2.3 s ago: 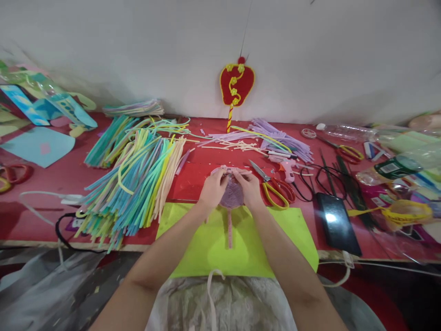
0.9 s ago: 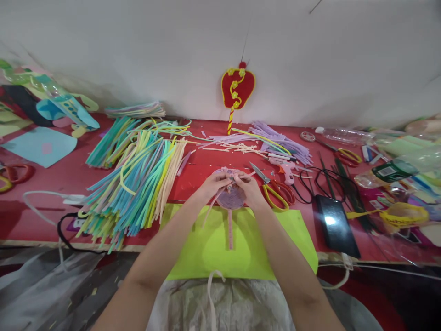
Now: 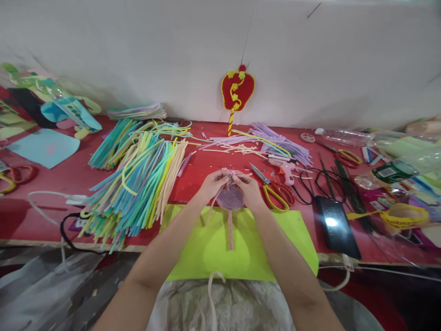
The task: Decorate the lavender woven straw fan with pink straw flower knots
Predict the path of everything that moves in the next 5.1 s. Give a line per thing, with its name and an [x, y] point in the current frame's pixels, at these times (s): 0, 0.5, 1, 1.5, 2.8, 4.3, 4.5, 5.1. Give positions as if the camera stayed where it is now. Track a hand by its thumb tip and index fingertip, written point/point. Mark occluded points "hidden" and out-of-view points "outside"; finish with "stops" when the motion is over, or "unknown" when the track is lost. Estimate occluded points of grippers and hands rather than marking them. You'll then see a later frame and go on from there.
pink straw being knotted into a flower: [222, 188] [227, 180] [229, 178] [229, 178] [223, 171] [230, 162] [226, 164] [224, 167]

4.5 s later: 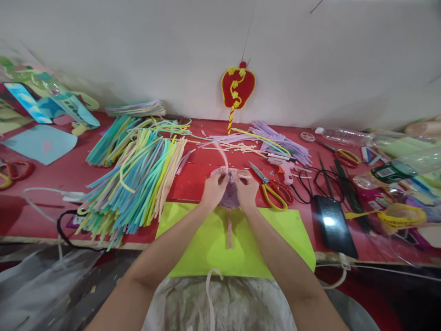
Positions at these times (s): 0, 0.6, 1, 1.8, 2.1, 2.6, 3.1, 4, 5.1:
pink straw being knotted into a flower: [225, 162] [223, 165] [217, 165] [219, 163] [223, 162] [240, 163] [244, 176] [232, 190] [235, 176]
left hand: [228, 176]/[229, 179] [228, 173]/[226, 182] [228, 174]/[227, 179] [229, 175]/[227, 181] [226, 177]/[228, 180] [226, 175]/[230, 172] [228, 178]/[236, 176] [232, 175]/[229, 171] [238, 173]/[240, 167]

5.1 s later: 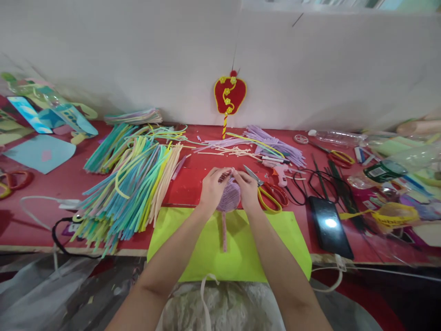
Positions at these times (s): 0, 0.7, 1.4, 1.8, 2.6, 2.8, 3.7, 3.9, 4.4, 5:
pink straw being knotted into a flower: [228, 180] [235, 187] [237, 189] [239, 190] [236, 190] [236, 188] [238, 191] [240, 182] [244, 176] [241, 170]
left hand: [230, 177]/[232, 171] [224, 175]/[225, 174] [224, 174]/[224, 173] [223, 176]/[225, 175] [227, 176]/[226, 175] [229, 178]/[229, 175] [225, 175]/[226, 179] stops

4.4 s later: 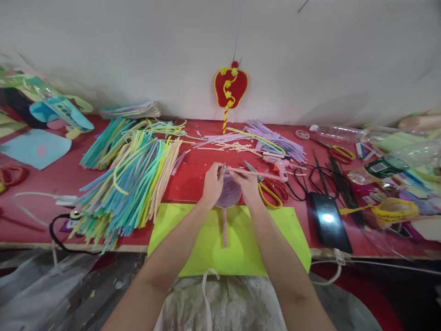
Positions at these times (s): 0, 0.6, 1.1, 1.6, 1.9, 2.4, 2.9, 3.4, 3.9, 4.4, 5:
pink straw being knotted into a flower: [245, 172] [242, 166] [240, 164] [246, 170] [245, 178] [248, 183] [242, 176] [235, 171] stops
left hand: [224, 168]/[226, 171] [226, 171]/[227, 172] [225, 170]/[226, 170] [226, 172]/[229, 168] [226, 172]/[230, 169] [241, 177]/[236, 175] [238, 174]/[233, 174] [235, 170]/[233, 171] [230, 172]/[235, 164] stops
right hand: [230, 173]/[229, 169] [232, 173]/[231, 170] [231, 172]/[230, 169] [231, 171]/[229, 169] [231, 172]/[229, 171] [242, 171]/[238, 167] [239, 172]/[235, 169] stops

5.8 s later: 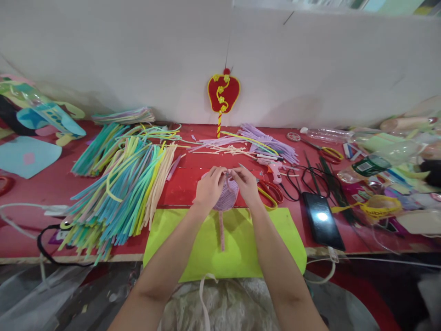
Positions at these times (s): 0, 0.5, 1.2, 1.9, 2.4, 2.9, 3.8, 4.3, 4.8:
pink straw being knotted into a flower: [231, 174] [234, 177] [235, 203] [237, 206] [238, 207] [235, 206] [220, 193] [221, 179] [221, 180]
left hand: [225, 176]/[227, 172] [225, 176]/[228, 173] [223, 185]/[228, 181] [222, 189]/[228, 188] [223, 189]/[227, 189] [224, 187]/[226, 187] [223, 182]/[224, 179] [219, 179]/[221, 177] [220, 178]/[220, 179]
right hand: [231, 172]/[228, 173] [230, 174]/[229, 173] [231, 183]/[229, 185] [229, 187]/[228, 187] [229, 188]/[228, 188] [228, 187]/[228, 188] [227, 176]/[224, 176] stops

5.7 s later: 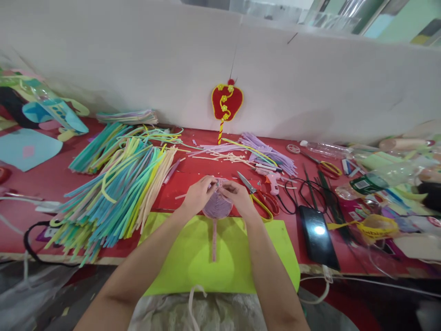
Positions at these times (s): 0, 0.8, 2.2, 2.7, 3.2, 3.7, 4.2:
pink straw being knotted into a flower: [215, 186] [217, 185] [219, 183] [220, 184] [217, 184] [210, 179] [209, 176]
right hand: [220, 190]/[220, 187] [223, 187]/[223, 188] [225, 184]/[223, 185] [224, 185]/[224, 184] [225, 183]/[224, 185] [230, 180]/[228, 181] [223, 183]/[221, 183]

